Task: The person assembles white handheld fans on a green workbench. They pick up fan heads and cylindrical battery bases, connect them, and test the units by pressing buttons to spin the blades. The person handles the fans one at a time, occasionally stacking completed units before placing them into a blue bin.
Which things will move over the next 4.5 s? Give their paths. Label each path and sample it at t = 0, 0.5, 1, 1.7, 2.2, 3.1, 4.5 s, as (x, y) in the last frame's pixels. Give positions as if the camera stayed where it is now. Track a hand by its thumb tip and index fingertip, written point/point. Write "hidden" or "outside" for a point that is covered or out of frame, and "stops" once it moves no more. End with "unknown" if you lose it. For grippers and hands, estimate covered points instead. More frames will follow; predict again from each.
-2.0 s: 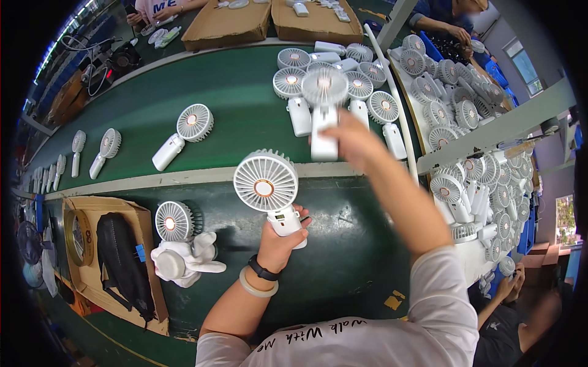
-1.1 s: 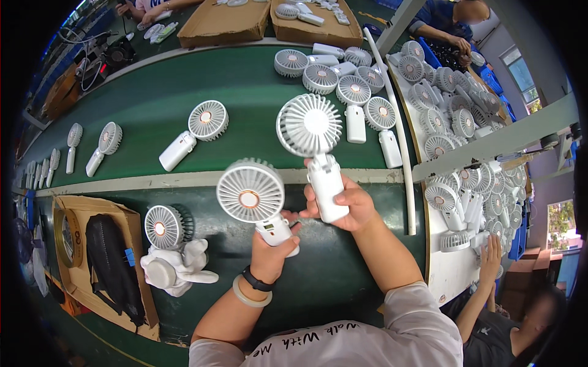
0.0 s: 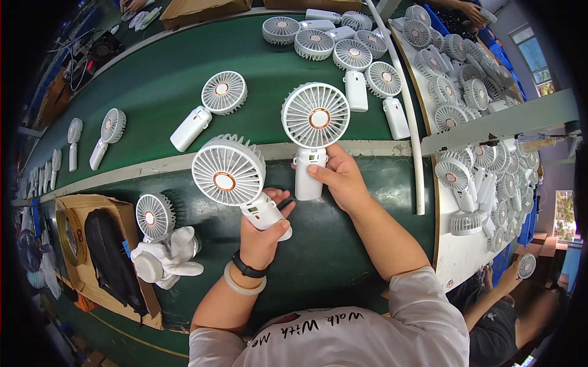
white handheld fan: (243, 189) (243, 188) (241, 189) (254, 190) (250, 193) (234, 191) (248, 201)
white handheld fan: (313, 140) (310, 142) (308, 143) (279, 156) (273, 167) (257, 170) (261, 164)
white handheld fan: (210, 108) (210, 108) (210, 108) (210, 108) (279, 84) (307, 137) (293, 148)
left hand: (289, 223)/(273, 193) (288, 223)/(274, 192) (285, 222)/(273, 185) (296, 229)/(281, 188) (295, 228)/(283, 187) (268, 231)/(271, 189) (306, 233)/(290, 190)
right hand: (309, 168)/(305, 143) (307, 170)/(303, 146) (302, 175)/(300, 149) (271, 143)/(270, 119) (299, 115)/(309, 89) (348, 144)/(306, 146) (292, 220)/(288, 159)

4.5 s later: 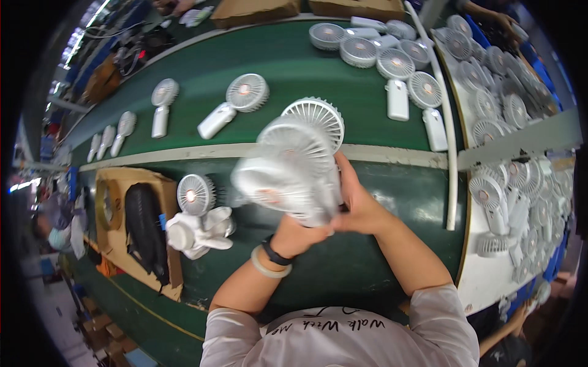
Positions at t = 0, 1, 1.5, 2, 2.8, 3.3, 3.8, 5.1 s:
white handheld fan: (285, 193) (401, 150) (436, 198) (515, 285) hidden hidden hidden hidden
white handheld fan: (301, 161) (377, 136) (411, 178) (513, 264) hidden hidden hidden hidden
white handheld fan: (320, 142) (379, 166) (403, 278) (511, 256) hidden hidden hidden hidden
white handheld fan: (234, 105) (286, 107) (319, 186) (309, 190) (312, 198) (302, 192) (301, 186) (305, 191)
white handheld fan: (396, 80) (396, 80) (396, 80) (396, 80) (396, 80) (396, 80) (335, 98) (393, 124)
white handheld fan: (429, 108) (429, 108) (429, 108) (429, 108) (429, 108) (428, 104) (372, 96) (419, 109)
left hand: (334, 230)/(325, 187) (284, 128)/(266, 109) (310, 204)/(322, 180) (289, 198)/(317, 191) (334, 221)/(325, 194) (317, 214)/(322, 190) (315, 214)/(317, 191) (324, 215)/(321, 190)
right hand: (322, 215)/(326, 158) (414, 169)/(355, 137) (454, 207)/(399, 176) (503, 301)/(508, 255) (512, 275)/(523, 271) (405, 107)/(429, 88) (366, 129)/(359, 102) (441, 100)/(449, 83)

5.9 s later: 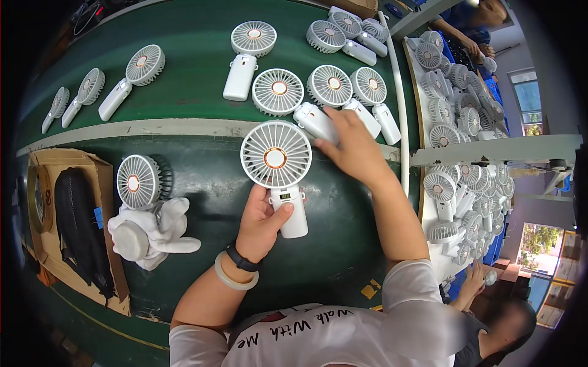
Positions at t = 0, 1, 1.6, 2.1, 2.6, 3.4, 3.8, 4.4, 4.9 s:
white handheld fan: (282, 178) (271, 166) (252, 176) (252, 178) (256, 176) (256, 178) (256, 179) (254, 183) (258, 187)
white handheld fan: (295, 106) (344, 137) (331, 145) (331, 147) (297, 157) (292, 166) stops
white handheld fan: (247, 58) (247, 58) (247, 58) (247, 58) (247, 58) (359, 138) (334, 148) stops
left hand: (292, 204)/(285, 176) (298, 217)/(284, 183) (295, 225)/(285, 178) (295, 229)/(284, 173) (291, 229)/(284, 170) (284, 236)/(282, 173) (276, 236)/(282, 172) (291, 237)/(280, 175) (300, 237)/(284, 174)
right hand: (321, 142)/(330, 111) (358, 159)/(328, 146) (325, 167)/(322, 146) (323, 169)/(322, 147) (316, 188)/(314, 162) (382, 167)/(347, 155) (343, 162)/(323, 149) (328, 172)/(326, 149) (327, 174)/(325, 149)

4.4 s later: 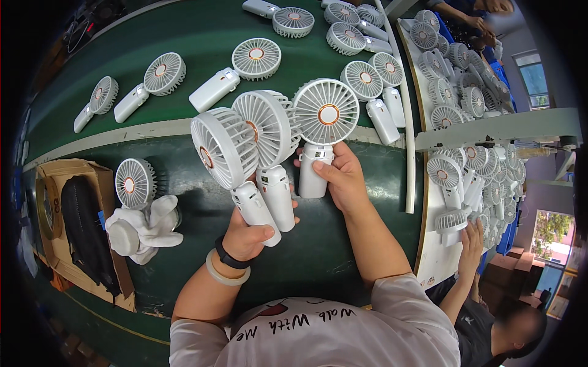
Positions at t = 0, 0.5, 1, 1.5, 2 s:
white handheld fan: (237, 178) (243, 182) (309, 197) (349, 155) (345, 157)
white handheld fan: (270, 158) (273, 157) (286, 162) (316, 146) (312, 151)
white handheld fan: (322, 138) (319, 140) (256, 129) (279, 142) (277, 153)
left hand: (275, 230)/(266, 168) (285, 230)/(270, 167) (309, 238)/(296, 181) (291, 212)/(272, 163) (293, 220)/(275, 170)
right hand: (315, 162)/(313, 138) (313, 164)/(311, 138) (282, 243)/(279, 173) (369, 186)/(301, 154) (373, 183)/(300, 157)

